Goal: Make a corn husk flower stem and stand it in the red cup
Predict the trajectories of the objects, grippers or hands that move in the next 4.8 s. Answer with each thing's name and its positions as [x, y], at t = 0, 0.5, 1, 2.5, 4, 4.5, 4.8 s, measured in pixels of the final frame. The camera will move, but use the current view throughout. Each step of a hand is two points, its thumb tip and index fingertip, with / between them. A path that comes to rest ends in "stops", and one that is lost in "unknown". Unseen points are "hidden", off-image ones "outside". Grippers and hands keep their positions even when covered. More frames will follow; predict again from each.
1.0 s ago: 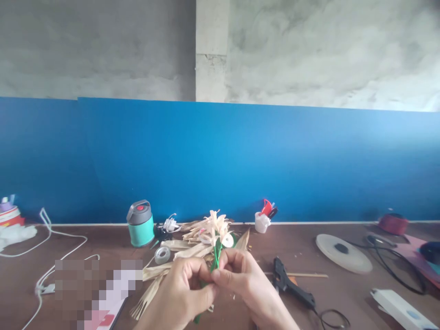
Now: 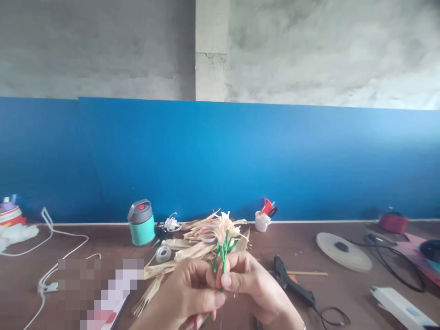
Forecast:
corn husk flower with green stem: [224, 242] [224, 242] [223, 244] [226, 245] [219, 239] [226, 232] [203, 220]
green ribbon strip: [206, 320] [220, 297] [224, 305] [226, 311] [212, 260] [213, 252] [196, 285]
left hand: [225, 294]/[215, 297] [224, 293]/[214, 296] [225, 298]/[217, 303] [229, 298]/[230, 314] [232, 284]/[219, 301] [226, 268]/[215, 284] [215, 247]/[210, 260]
right hand: [224, 282]/[224, 291] [220, 280]/[225, 281] [226, 281]/[231, 291] [228, 287]/[235, 294] [222, 267]/[230, 282] [221, 253]/[220, 262] [212, 248]/[208, 241]

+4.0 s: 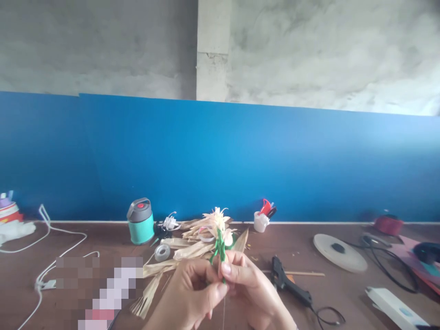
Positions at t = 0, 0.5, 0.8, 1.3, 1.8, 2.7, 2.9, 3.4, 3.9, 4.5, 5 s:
corn husk flower with green stem: [219, 238] [226, 231] [204, 219] [199, 220] [210, 225] [226, 225] [226, 228] [223, 230] [218, 230] stops
green ribbon strip: [212, 258] [213, 251] [196, 283] [194, 287] [198, 287] [201, 297] [207, 296] [209, 300] [203, 273] [202, 271] [204, 291]
left hand: [232, 282]/[218, 299] [226, 266]/[215, 283] [215, 246]/[210, 259] [212, 245]/[207, 257] [213, 252]/[210, 262] [217, 261]/[210, 274] [218, 267]/[209, 279] [221, 273]/[211, 281] [216, 265]/[213, 276] [220, 266]/[209, 278] [217, 258]/[209, 263]
right hand: [223, 265]/[229, 281] [221, 252]/[220, 260] [212, 247]/[208, 240] [203, 255]/[208, 262] [211, 248]/[211, 246] [221, 256]/[222, 263] [223, 261]/[223, 268] [221, 269]/[223, 272] [213, 258]/[219, 260] [213, 258]/[219, 262] [217, 249]/[214, 254]

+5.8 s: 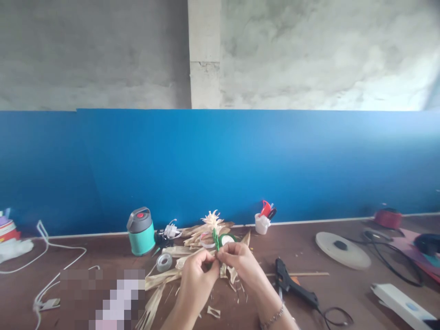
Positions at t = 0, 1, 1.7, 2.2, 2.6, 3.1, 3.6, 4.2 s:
green ribbon strip: [207, 267] [200, 307] [195, 307] [197, 302] [190, 317] [204, 308] [215, 254] [204, 309]
left hand: [217, 259]/[216, 270] [222, 269]/[215, 276] [223, 271]/[216, 279] [224, 266]/[217, 274] [222, 267]/[217, 276] [223, 270]/[220, 275] [224, 272]/[219, 278] [225, 279]/[220, 277]
right hand: [215, 253]/[223, 261] [221, 261]/[219, 264] [219, 262]/[223, 267] [215, 259]/[222, 264] [214, 260]/[221, 263] [224, 258]/[219, 267] [221, 262]/[220, 267] [222, 266]/[220, 271]

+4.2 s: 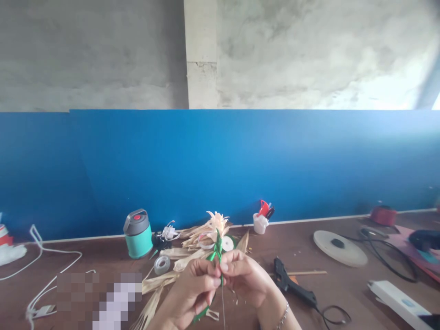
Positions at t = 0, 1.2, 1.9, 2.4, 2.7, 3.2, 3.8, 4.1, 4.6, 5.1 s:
green ribbon strip: [202, 313] [205, 306] [217, 306] [195, 314] [191, 318] [203, 308] [212, 301] [214, 298] [219, 292] [205, 305]
left hand: [223, 280]/[218, 279] [221, 269]/[215, 277] [223, 273]/[215, 280] [222, 268]/[222, 279] [222, 270]/[218, 281] [225, 272]/[216, 279] [221, 275]/[213, 279] [219, 271]/[211, 279] stops
right hand: [220, 267]/[217, 273] [218, 261]/[224, 265] [219, 263]/[222, 267] [213, 261]/[222, 265] [212, 265]/[222, 267] [214, 264]/[224, 265] [218, 263]/[220, 270] [217, 263]/[223, 272] [219, 259]/[220, 269] [215, 258]/[223, 268]

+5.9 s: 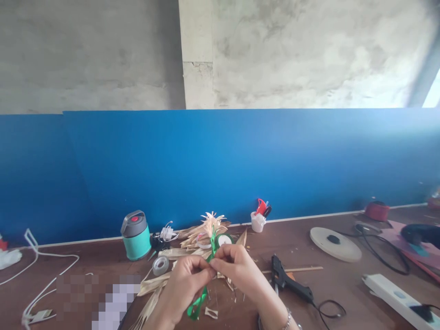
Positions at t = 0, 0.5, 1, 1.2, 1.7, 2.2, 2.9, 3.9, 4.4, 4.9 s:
green ribbon strip: [197, 303] [208, 301] [203, 296] [203, 273] [210, 301] [199, 310] [194, 307] [205, 271] [208, 301] [202, 310]
left hand: [219, 267]/[210, 278] [220, 273]/[212, 283] [219, 268]/[213, 281] [214, 266]/[214, 279] [220, 269]/[218, 279] [218, 275]/[215, 281] [224, 271]/[214, 281] [217, 269]/[215, 279] [221, 270]/[214, 281] [221, 280]/[215, 289]
right hand: [209, 262]/[217, 267] [212, 262]/[215, 269] [209, 259]/[219, 270] [208, 258]/[214, 267] [215, 258]/[216, 269] [212, 262]/[218, 270] [209, 264]/[219, 270] [207, 259]/[218, 263] [218, 263]/[213, 268] [217, 271]/[218, 280]

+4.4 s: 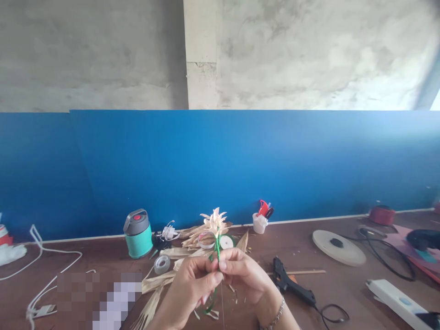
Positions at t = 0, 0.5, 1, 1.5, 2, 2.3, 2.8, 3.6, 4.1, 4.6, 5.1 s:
corn husk flower with green stem: [217, 235] [215, 239] [216, 236] [212, 237] [215, 233] [215, 235] [215, 234] [220, 233] [193, 228] [188, 236] [188, 236]
green ribbon strip: [210, 302] [204, 310] [194, 312] [205, 271] [205, 269] [204, 271] [207, 269] [206, 269] [199, 289] stops
left hand: [224, 270]/[217, 282] [223, 280]/[217, 289] [220, 271]/[217, 278] [225, 269]/[218, 277] [223, 263]/[217, 277] [221, 264]/[219, 279] [224, 266]/[221, 279] [217, 263]/[219, 271] [211, 252]/[210, 263] [209, 252]/[210, 262] [208, 252]/[209, 258]
right hand: [220, 264]/[216, 268] [220, 271]/[220, 280] [214, 261]/[222, 269] [213, 263]/[218, 269] [212, 257]/[220, 261] [210, 259]/[219, 261] [215, 257]/[219, 264] [209, 254]/[219, 257] [209, 260]/[212, 266] [211, 257]/[213, 261] [210, 256]/[212, 260]

